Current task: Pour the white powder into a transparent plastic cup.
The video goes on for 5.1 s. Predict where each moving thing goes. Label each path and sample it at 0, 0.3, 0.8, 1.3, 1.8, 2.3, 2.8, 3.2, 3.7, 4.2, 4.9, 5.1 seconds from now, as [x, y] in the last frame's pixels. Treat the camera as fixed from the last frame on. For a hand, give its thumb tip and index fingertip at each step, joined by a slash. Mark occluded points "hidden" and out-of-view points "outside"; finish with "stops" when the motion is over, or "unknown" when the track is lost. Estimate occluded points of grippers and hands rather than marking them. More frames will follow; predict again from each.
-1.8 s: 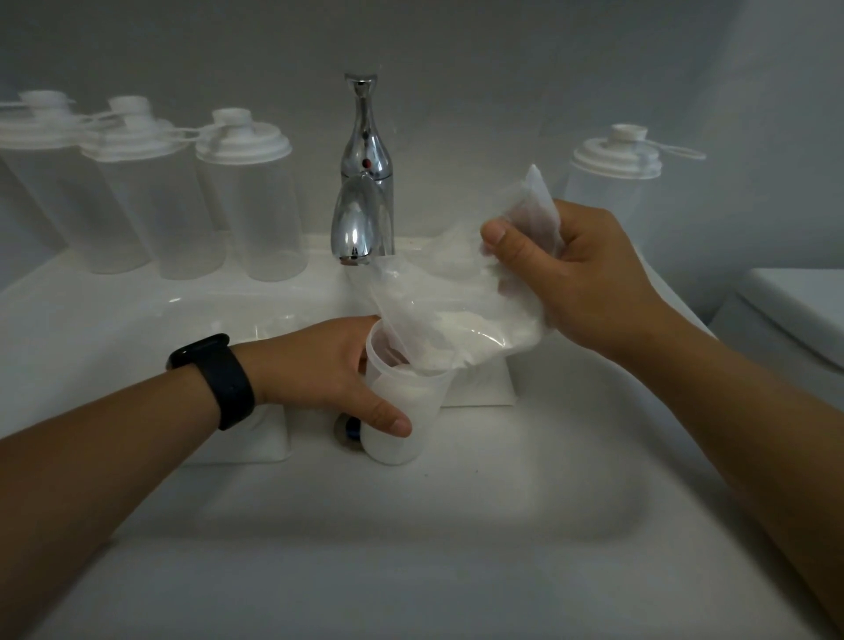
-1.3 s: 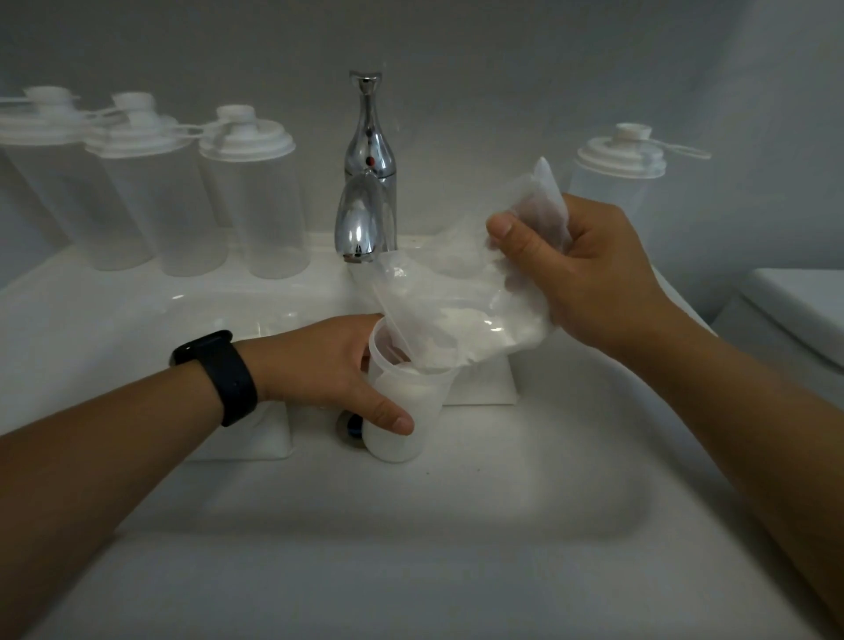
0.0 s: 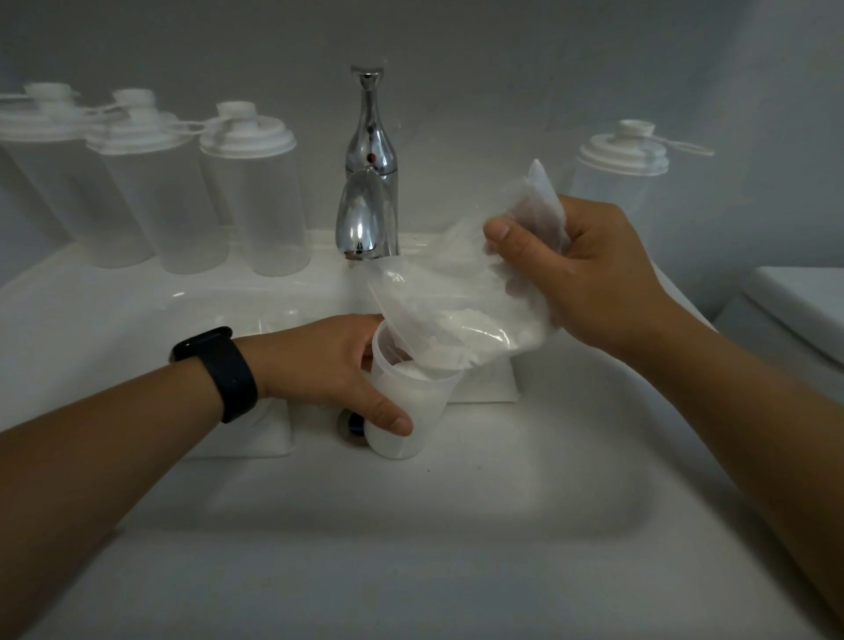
right hand: [496, 219]/[494, 250] [502, 207]/[494, 244] [502, 204]/[493, 244] [506, 200]/[498, 236] [507, 205]/[497, 235] [503, 206]/[497, 234] [499, 207]/[492, 239] [506, 203]/[499, 242] [513, 193]/[505, 234] [517, 190]/[516, 232] [508, 201]/[505, 240] [510, 196]/[507, 235]

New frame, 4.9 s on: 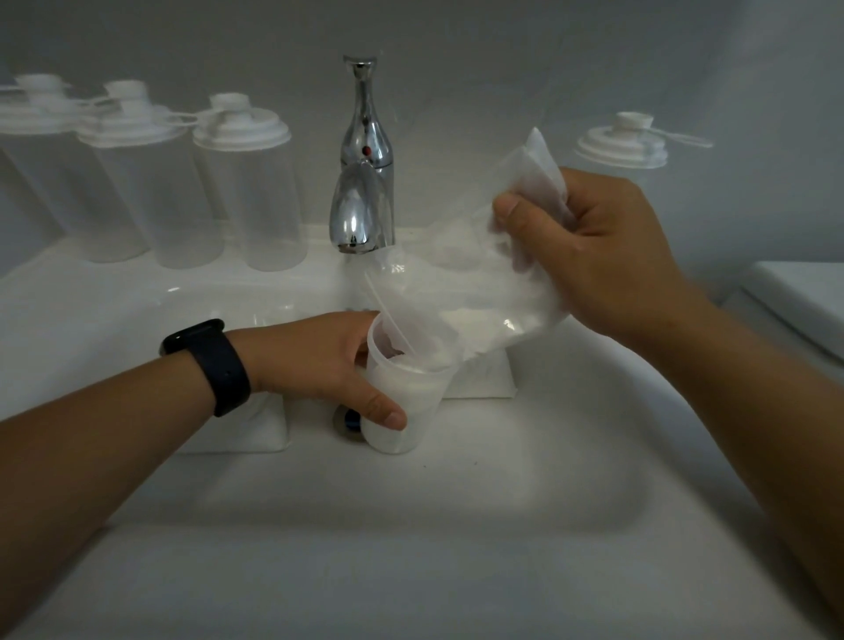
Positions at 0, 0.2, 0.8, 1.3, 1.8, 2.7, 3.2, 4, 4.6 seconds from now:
clear plastic zip bag: [466, 267] [467, 267] [463, 267] [453, 273] [450, 277] [448, 254] [440, 249] [441, 243] [439, 235]
left hand: [401, 419]/[432, 355] [403, 420]/[434, 354] [409, 408]/[431, 325] [394, 312]/[414, 294] [375, 310]/[394, 293] [370, 316]/[393, 301] [367, 316]/[395, 286] [370, 321]/[397, 297] [361, 314]/[394, 294]
right hand: [503, 193]/[499, 232] [505, 188]/[502, 228] [502, 191]/[494, 227] [508, 202]/[503, 243] [500, 217]/[520, 266] [530, 175]/[525, 223] [530, 177]/[523, 210] [549, 184]/[530, 176] [555, 178]/[540, 142]

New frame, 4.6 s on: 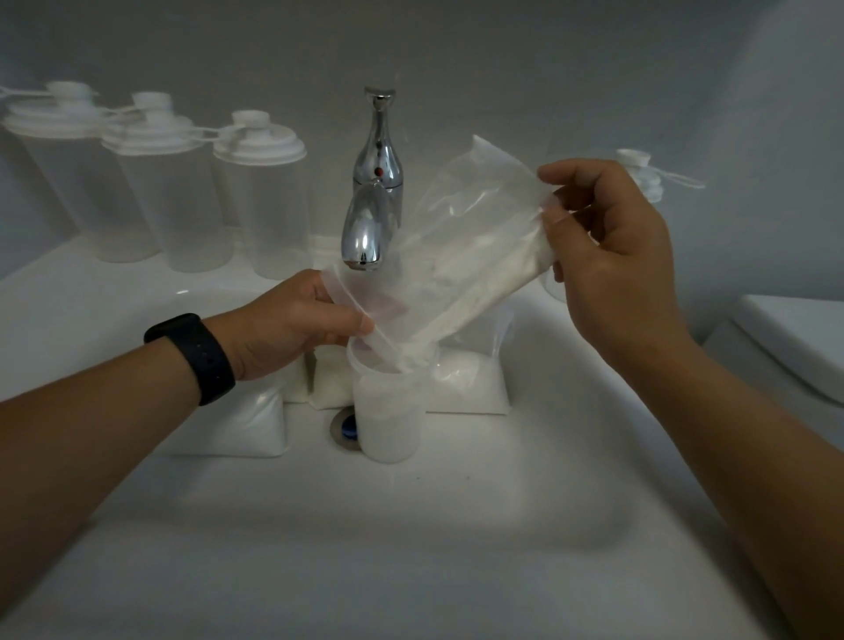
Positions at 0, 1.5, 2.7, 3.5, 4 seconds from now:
left hand: [366, 327]/[398, 309] [364, 336]/[379, 326] [376, 337]/[377, 345] [374, 334]/[399, 310] [369, 329]/[396, 310]
right hand: [556, 209]/[544, 176] [544, 210]/[541, 188] [551, 203]/[556, 170] [516, 226]/[539, 180] [502, 245]/[550, 161]

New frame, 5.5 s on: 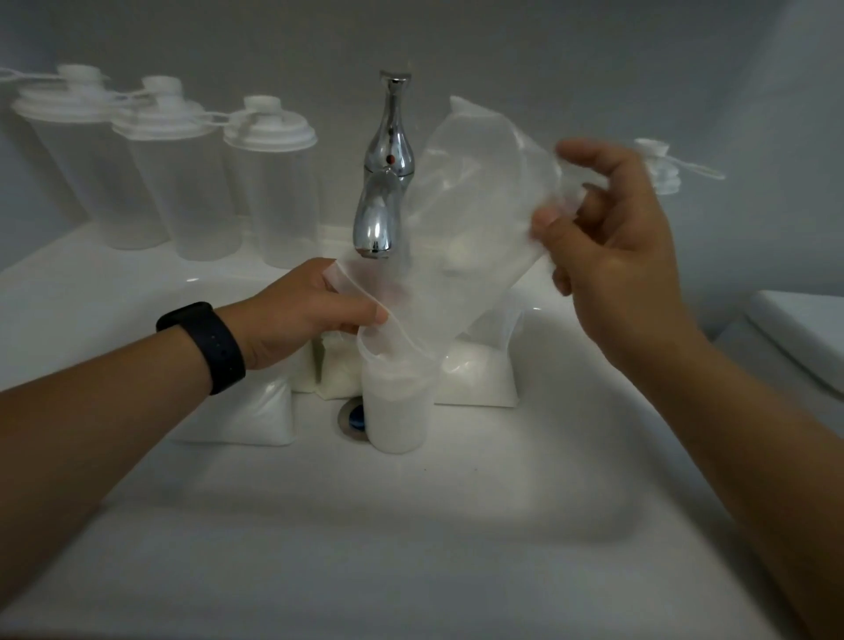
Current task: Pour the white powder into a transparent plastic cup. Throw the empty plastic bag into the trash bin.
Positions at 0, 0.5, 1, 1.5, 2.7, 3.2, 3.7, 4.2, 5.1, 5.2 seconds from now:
clear plastic zip bag: [452, 231] [459, 228] [451, 234] [452, 233] [450, 234] [437, 268] [440, 274] [511, 249] outside outside
left hand: [382, 315]/[403, 304] [381, 314]/[406, 297] [381, 317]/[405, 304] [382, 311]/[408, 295] [382, 310]/[400, 305] [404, 300]/[414, 283] [413, 294]/[425, 273] [496, 342]/[516, 295] unknown
right hand: [540, 209]/[562, 151] [603, 184]/[620, 147] [580, 193]/[586, 158] [545, 208]/[552, 175] [564, 202]/[558, 186] [459, 301]/[463, 220] [459, 269]/[453, 282] [540, 248]/[533, 274] outside outside

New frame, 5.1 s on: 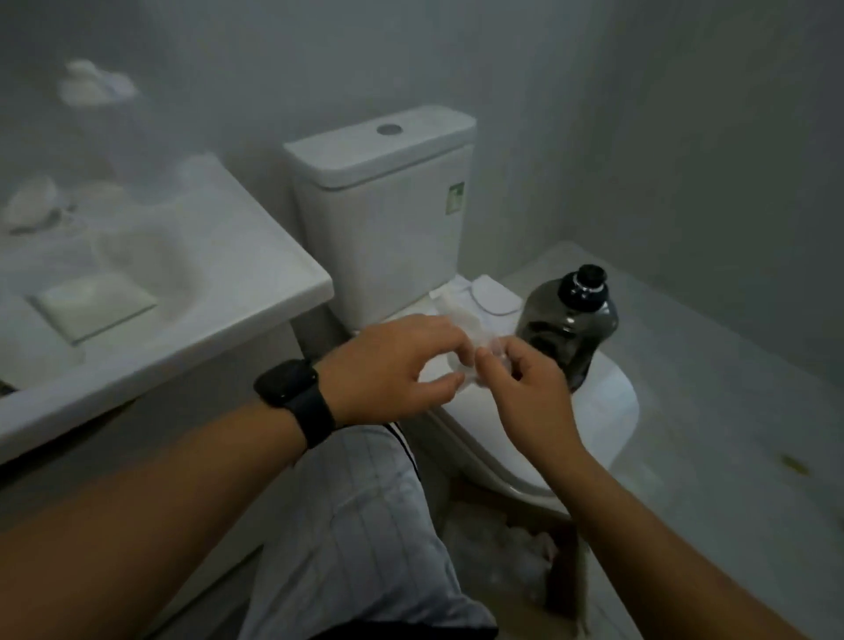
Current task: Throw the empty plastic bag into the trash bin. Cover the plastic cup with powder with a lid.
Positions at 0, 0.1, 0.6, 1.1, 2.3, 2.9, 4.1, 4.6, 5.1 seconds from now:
clear plastic zip bag: [467, 337] [482, 378] [480, 501] [481, 539] hidden hidden hidden hidden hidden
translucent plastic shaker cup: [25, 345] [25, 345] [25, 345] [25, 345] [25, 345] [25, 345] [10, 335] outside [9, 343]
white shaker lid with spout: [33, 205] [33, 205] [33, 205] [33, 205] [33, 205] [33, 205] [14, 201] outside outside
left hand: [469, 376]/[473, 363] [475, 411]/[483, 399] [483, 485]/[491, 481] [474, 482]/[483, 476] [12, 122]/[40, 91] outside outside outside [2, 314]/outside
right hand: [482, 352]/[484, 377] [488, 396]/[497, 424] [484, 513]/[489, 526] [479, 522]/[493, 526] [141, 105]/[183, 127] outside outside/[7, 160] outside outside

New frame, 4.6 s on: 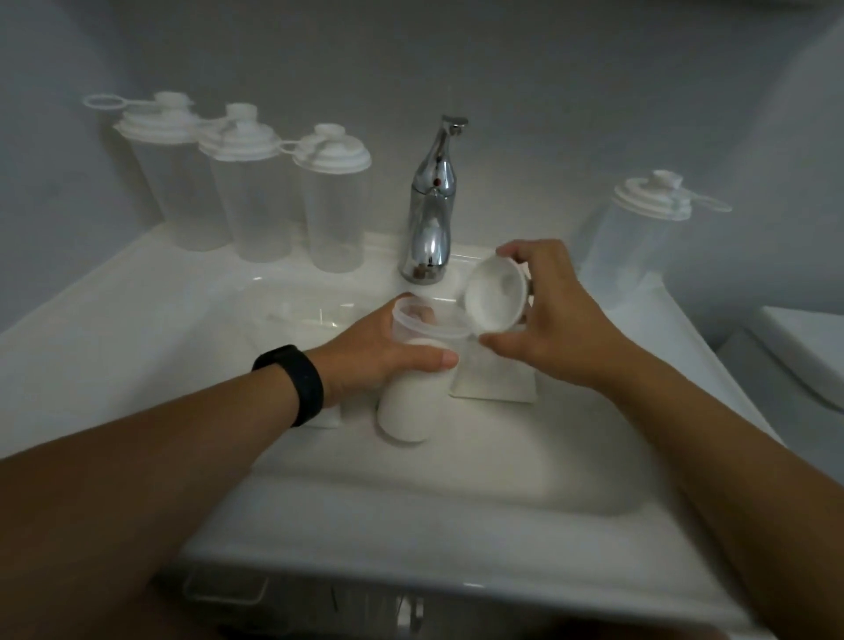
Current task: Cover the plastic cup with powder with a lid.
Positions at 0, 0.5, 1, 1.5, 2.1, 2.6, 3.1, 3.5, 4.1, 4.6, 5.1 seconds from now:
translucent plastic shaker cup: [421, 372] [427, 379] [440, 386] [440, 382] [431, 382] [438, 379] [451, 377] [440, 371] [443, 349] [447, 340] [527, 251]
white shaker lid with spout: [496, 294] [461, 325] [468, 329] [468, 325] [447, 318] [468, 319] [486, 321] [482, 316] [484, 281] [484, 280] [553, 208]
left hand: [452, 364]/[442, 317] [467, 379]/[468, 313] [484, 408]/[492, 333] [482, 387]/[487, 334] [467, 381]/[475, 333] [483, 390]/[484, 327] [488, 404]/[470, 324] [474, 404]/[473, 337] [489, 366]/[490, 306] [483, 343]/[483, 282] [444, 309]/[448, 278]
right hand: [479, 340]/[500, 254] [461, 328]/[455, 261] [439, 352]/[432, 304] [427, 348]/[436, 296] [414, 333]/[420, 306] [439, 320]/[441, 295] [452, 317]/[457, 314] [448, 326]/[449, 302] [478, 280]/[482, 224] [453, 319]/[494, 238] [499, 232]/[592, 173]

